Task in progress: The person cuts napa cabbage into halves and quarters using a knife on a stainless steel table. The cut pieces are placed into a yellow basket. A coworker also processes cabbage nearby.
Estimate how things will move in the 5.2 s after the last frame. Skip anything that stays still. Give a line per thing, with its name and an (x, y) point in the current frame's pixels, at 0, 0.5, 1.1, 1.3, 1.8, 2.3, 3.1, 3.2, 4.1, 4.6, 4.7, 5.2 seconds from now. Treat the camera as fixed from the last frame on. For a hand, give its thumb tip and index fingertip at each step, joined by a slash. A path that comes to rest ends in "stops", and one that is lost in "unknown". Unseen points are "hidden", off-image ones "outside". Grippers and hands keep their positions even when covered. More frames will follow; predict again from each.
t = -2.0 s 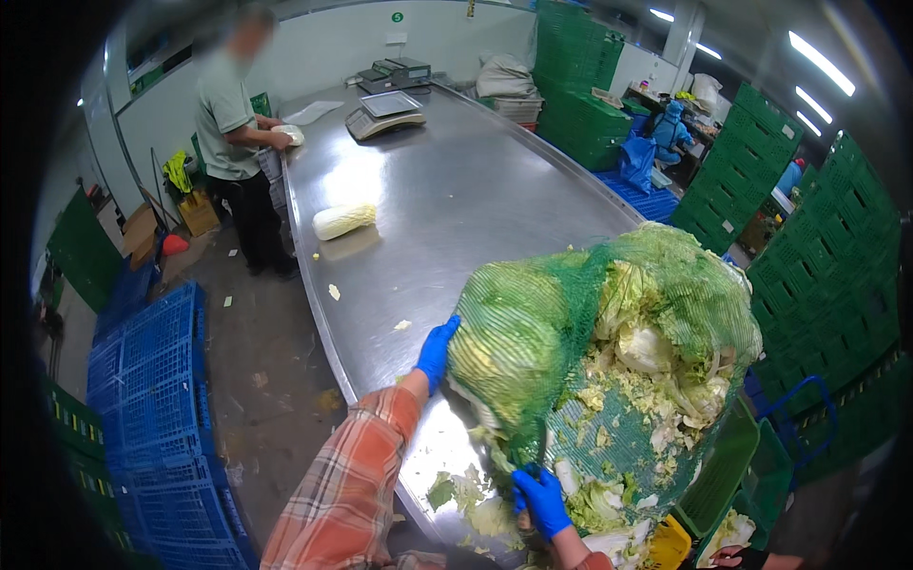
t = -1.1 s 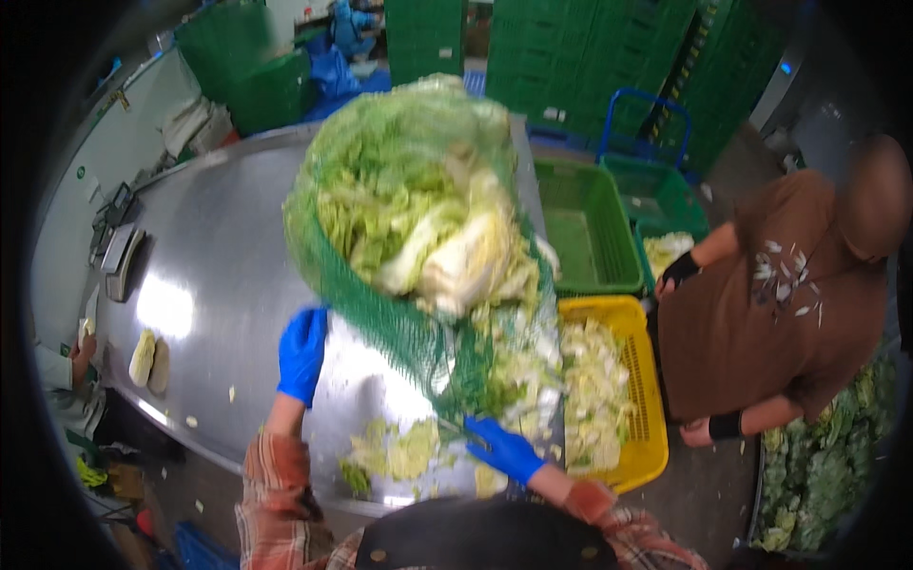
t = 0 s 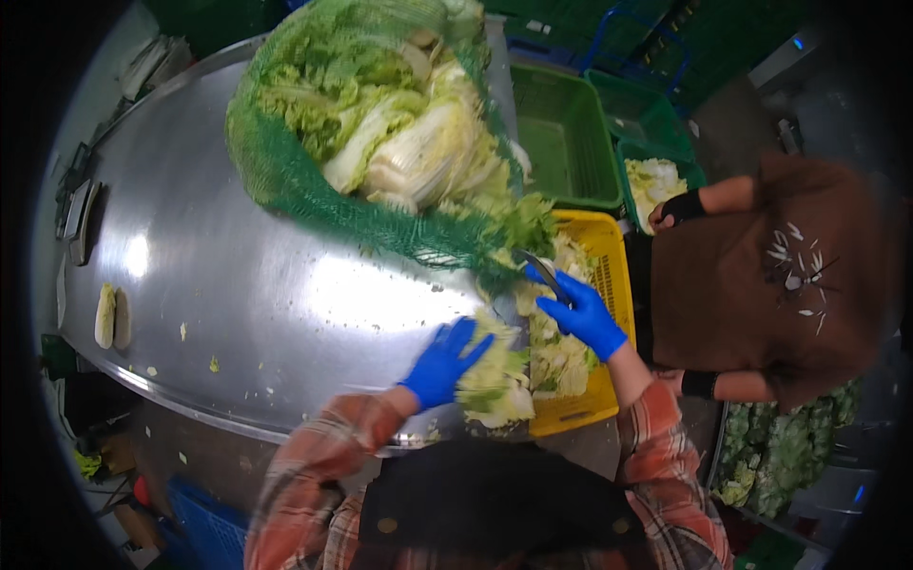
curved knife with wooden handle: (548, 279) (532, 252) (522, 210) (518, 206) (513, 267) (535, 284) (505, 385) (494, 382) (490, 374) (481, 356) (471, 352) (484, 358)
large napa cabbage: (425, 154) (425, 154) (418, 157) (433, 161) (404, 297) (380, 303) (442, 374) (438, 373) (440, 376) (419, 379) (409, 374) (426, 384)
left hand: (475, 385)/(492, 338) (429, 239)/(428, 216) (457, 125)/(429, 120) (468, 139)/(438, 117) (426, 360)/(425, 341) (344, 313)/(328, 280) (454, 408)/(428, 323) (452, 410)/(421, 326) (455, 407)/(420, 327) (441, 394)/(413, 314) (433, 377)/(407, 310) (436, 420)/(401, 341)
right hand: (541, 301)/(536, 275) (514, 263)/(501, 249) (511, 211)/(502, 208) (510, 209)/(500, 210) (487, 255)/(481, 251) (511, 289)/(513, 275) (506, 392)/(512, 377) (497, 402)/(500, 388) (496, 398)/(500, 391) (485, 384)/(486, 375) (483, 372)/(484, 366) (483, 379)/(467, 378)

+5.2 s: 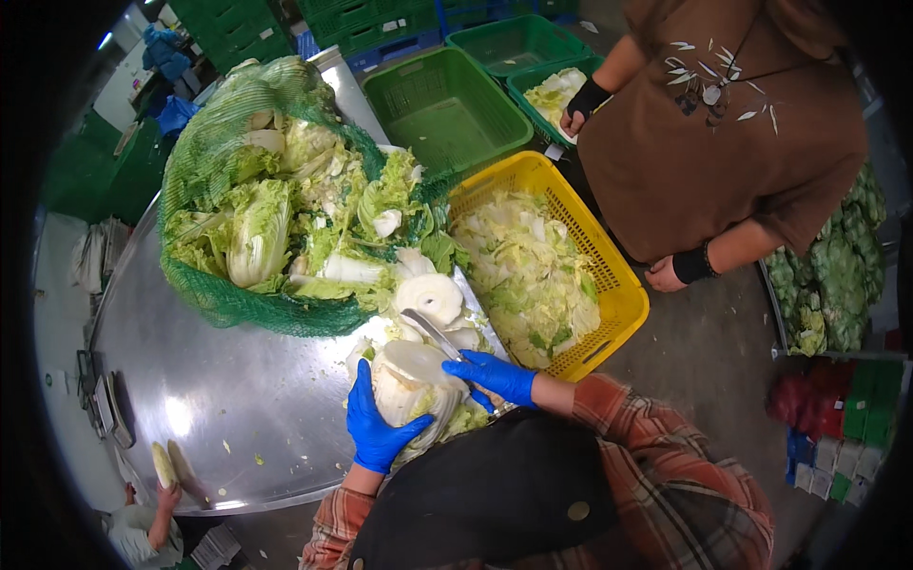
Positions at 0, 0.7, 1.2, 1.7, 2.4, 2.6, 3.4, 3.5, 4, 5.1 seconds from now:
curved knife with wooden handle: (445, 346) (464, 273) (430, 271) (435, 352) (411, 348) (401, 343) (409, 347) (410, 343) (453, 351) (430, 279)
large napa cabbage: (417, 392) (414, 374) (389, 320) (382, 375) (377, 374) (373, 371) (374, 369) (373, 369) (373, 382) (387, 373)
left hand: (429, 420)/(363, 366) (424, 389)/(360, 351) (411, 362)/(327, 299) (395, 396)/(335, 336) (393, 396)/(332, 338) (387, 389)/(332, 335) (386, 392)/(332, 334) (384, 388)/(331, 332) (386, 408)/(322, 360) (371, 385)/(332, 359)
right hand: (447, 367)/(445, 371) (440, 280)/(450, 256) (441, 296)/(431, 307) (446, 367)/(448, 355) (427, 357)/(426, 350) (419, 347)/(417, 344) (437, 356)/(429, 343) (434, 353)/(430, 344) (461, 371)/(464, 361) (424, 299)/(431, 273)

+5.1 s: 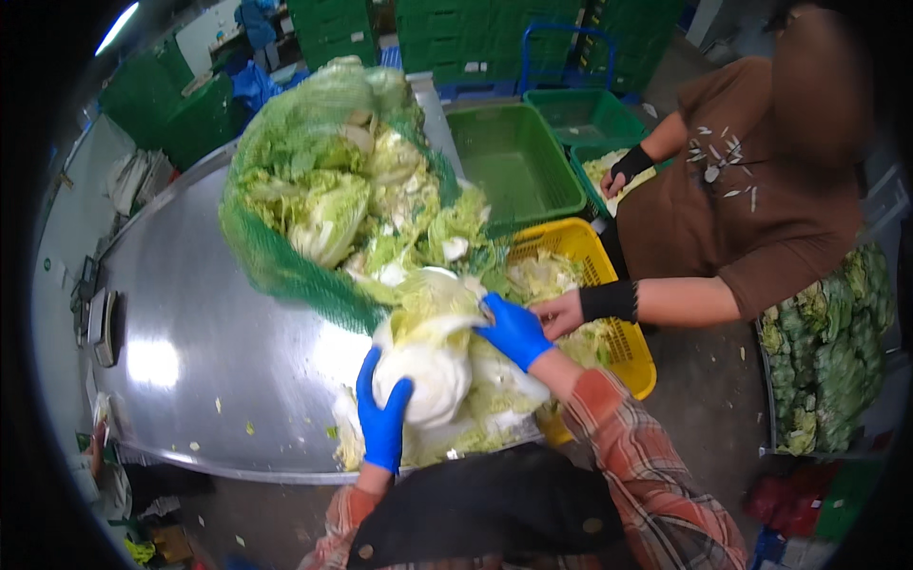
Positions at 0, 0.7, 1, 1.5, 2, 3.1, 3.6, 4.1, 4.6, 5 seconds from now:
curved knife with wooden handle: (482, 306) (456, 293) (491, 290) (438, 279) (440, 315) (363, 338) (357, 279) (477, 251) (452, 349) (413, 329)
large napa cabbage: (425, 378) (417, 392) (387, 393) (462, 353) (421, 354) (393, 373) (397, 341) (432, 376) (386, 398) (398, 365)
left hand: (409, 384)/(375, 352) (397, 410)/(361, 391) (345, 410)/(352, 392) (492, 384)/(430, 314) (424, 352)/(386, 324) (381, 363)/(344, 354) (381, 343)/(341, 327) (388, 393)/(398, 388) (383, 411)/(305, 391) (434, 377)/(374, 332)
right hand: (472, 322)/(484, 302) (440, 306)/(456, 292) (467, 319)/(479, 299) (435, 307)/(442, 267) (440, 353)/(445, 302) (381, 353)/(382, 332) (358, 293)/(363, 286) (450, 273)/(467, 262) (447, 378)/(448, 360) (417, 372)/(417, 321)

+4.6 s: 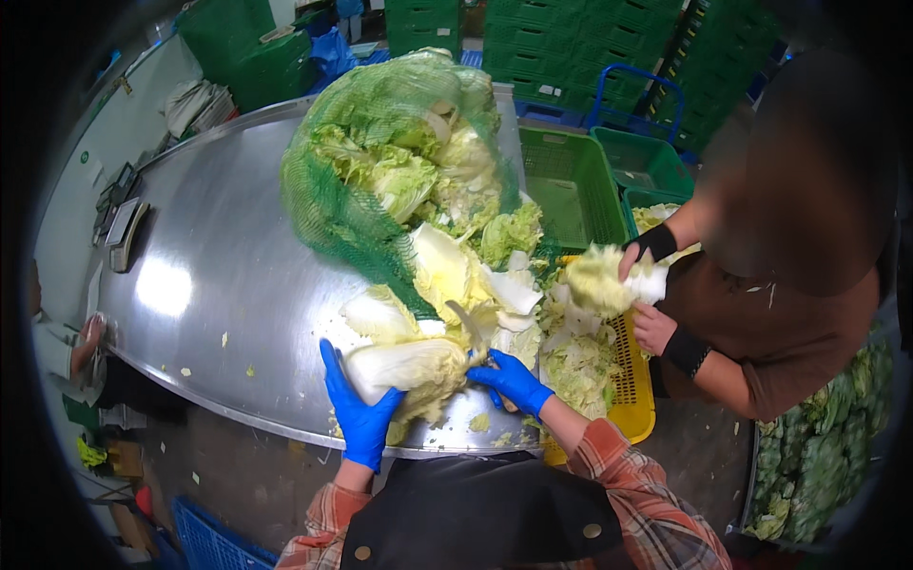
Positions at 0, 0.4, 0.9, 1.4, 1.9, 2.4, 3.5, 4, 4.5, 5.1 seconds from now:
curved knife with wooden handle: (478, 346) (452, 315) (475, 293) (496, 307) (493, 340) (487, 292) (481, 358) (519, 347) (453, 316) (459, 357)
large napa cabbage: (407, 373) (428, 345) (449, 337) (458, 350) (423, 363) (464, 343) (478, 409) (418, 373) (417, 373) (429, 376)
left hand: (399, 386)/(328, 346) (459, 365)/(415, 307) (456, 375)/(416, 316) (465, 364)/(420, 301) (417, 384)/(362, 346) (461, 361)/(423, 322) (447, 380)/(451, 385) (377, 365)/(390, 343) (354, 345)/(402, 325) (440, 412)/(409, 326)
right hand: (468, 371)/(470, 356) (445, 355)/(456, 309) (467, 321)/(473, 299) (498, 326)/(501, 315) (466, 362)/(482, 308) (485, 317)/(496, 286) (466, 386)/(480, 361) (480, 405)/(485, 330) (442, 355)/(440, 327) (461, 407)/(450, 331)

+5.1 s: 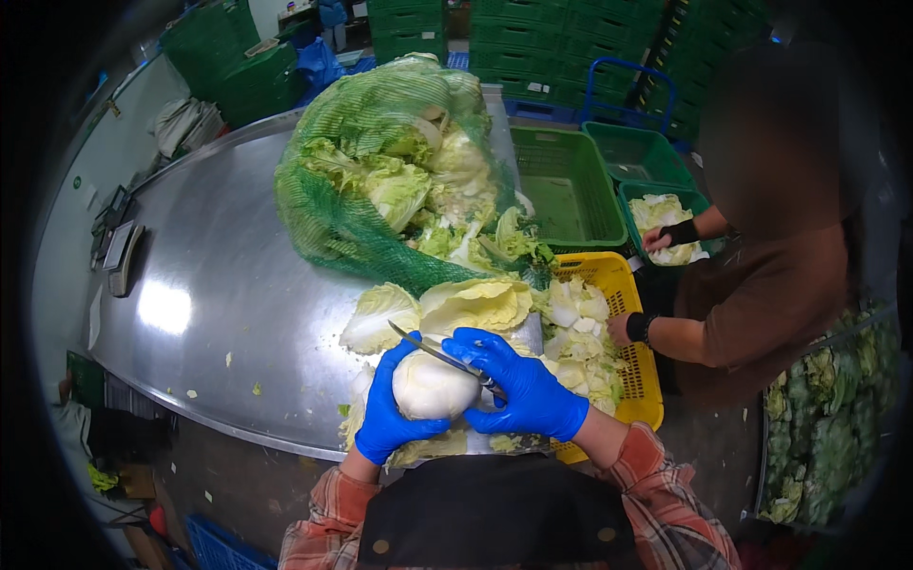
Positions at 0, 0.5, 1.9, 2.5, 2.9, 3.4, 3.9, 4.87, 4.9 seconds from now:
curved knife with wooden handle: (464, 368) (453, 351) (465, 329) (456, 371) (526, 325) (481, 352) (575, 333) (464, 398) (462, 396)
large napa cabbage: (435, 388) (458, 395) (364, 345) (398, 386) (370, 383) (403, 408) (360, 384) (178, 349) (178, 349)
left hand: (448, 423)/(412, 339) (440, 417)/(413, 341) (301, 359)/(331, 310) (430, 425)/(357, 337) (334, 374)/(362, 350) (406, 440)/(391, 346) (312, 368)/(351, 333) (289, 365)/(274, 356) (304, 358)/(287, 346)
right hand: (469, 416)/(454, 342) (476, 385)/(453, 339) (451, 372)/(432, 330) (441, 413)/(449, 345) (511, 369)/(508, 355) (464, 408)/(449, 336) (518, 396)/(520, 323) (468, 423)/(472, 418) (467, 423)/(472, 418)

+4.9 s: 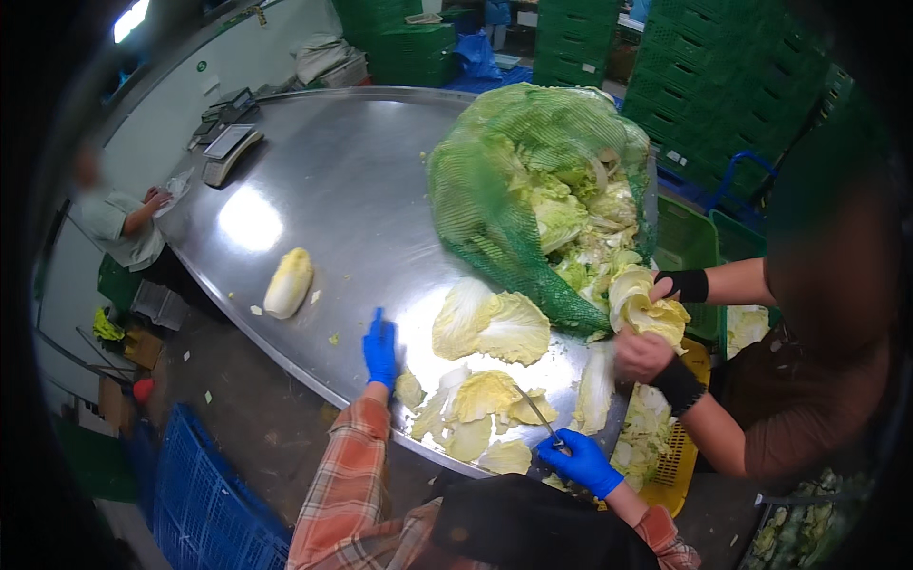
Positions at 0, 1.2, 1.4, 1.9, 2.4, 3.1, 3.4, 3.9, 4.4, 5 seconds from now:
curved knife with wooden handle: (546, 426) (608, 440) (603, 442) (592, 428) (604, 272) (602, 259) (589, 340) (546, 368) (619, 363) (590, 438)
leafy green napa cabbage: (556, 214) (556, 214) (556, 214) (556, 208) (525, 231) (556, 246) (529, 340) (533, 385) (527, 404) (530, 418)
bunch of pale yellow cabbage leaves: (482, 363) (575, 453) (642, 455) (656, 445) hidden hidden hidden hidden hidden hidden
left hand: (395, 329)/(382, 311) (535, 469)/(558, 431) (595, 469)/(617, 444) (556, 259)/(554, 241) (488, 219)/(472, 228) (536, 292)/(514, 250) (513, 379)/(498, 349) (514, 379)/(500, 350) (490, 394)/(490, 356) (518, 443)/(505, 380)
right hand: (542, 452)/(544, 449) (582, 461)/(581, 454) (581, 462)/(585, 452) (573, 446)/(568, 438) (587, 273)/(584, 274) (583, 249)/(584, 249) (561, 360)/(574, 319) (543, 401)/(552, 367) (605, 366)/(617, 353) (583, 446)/(594, 424)

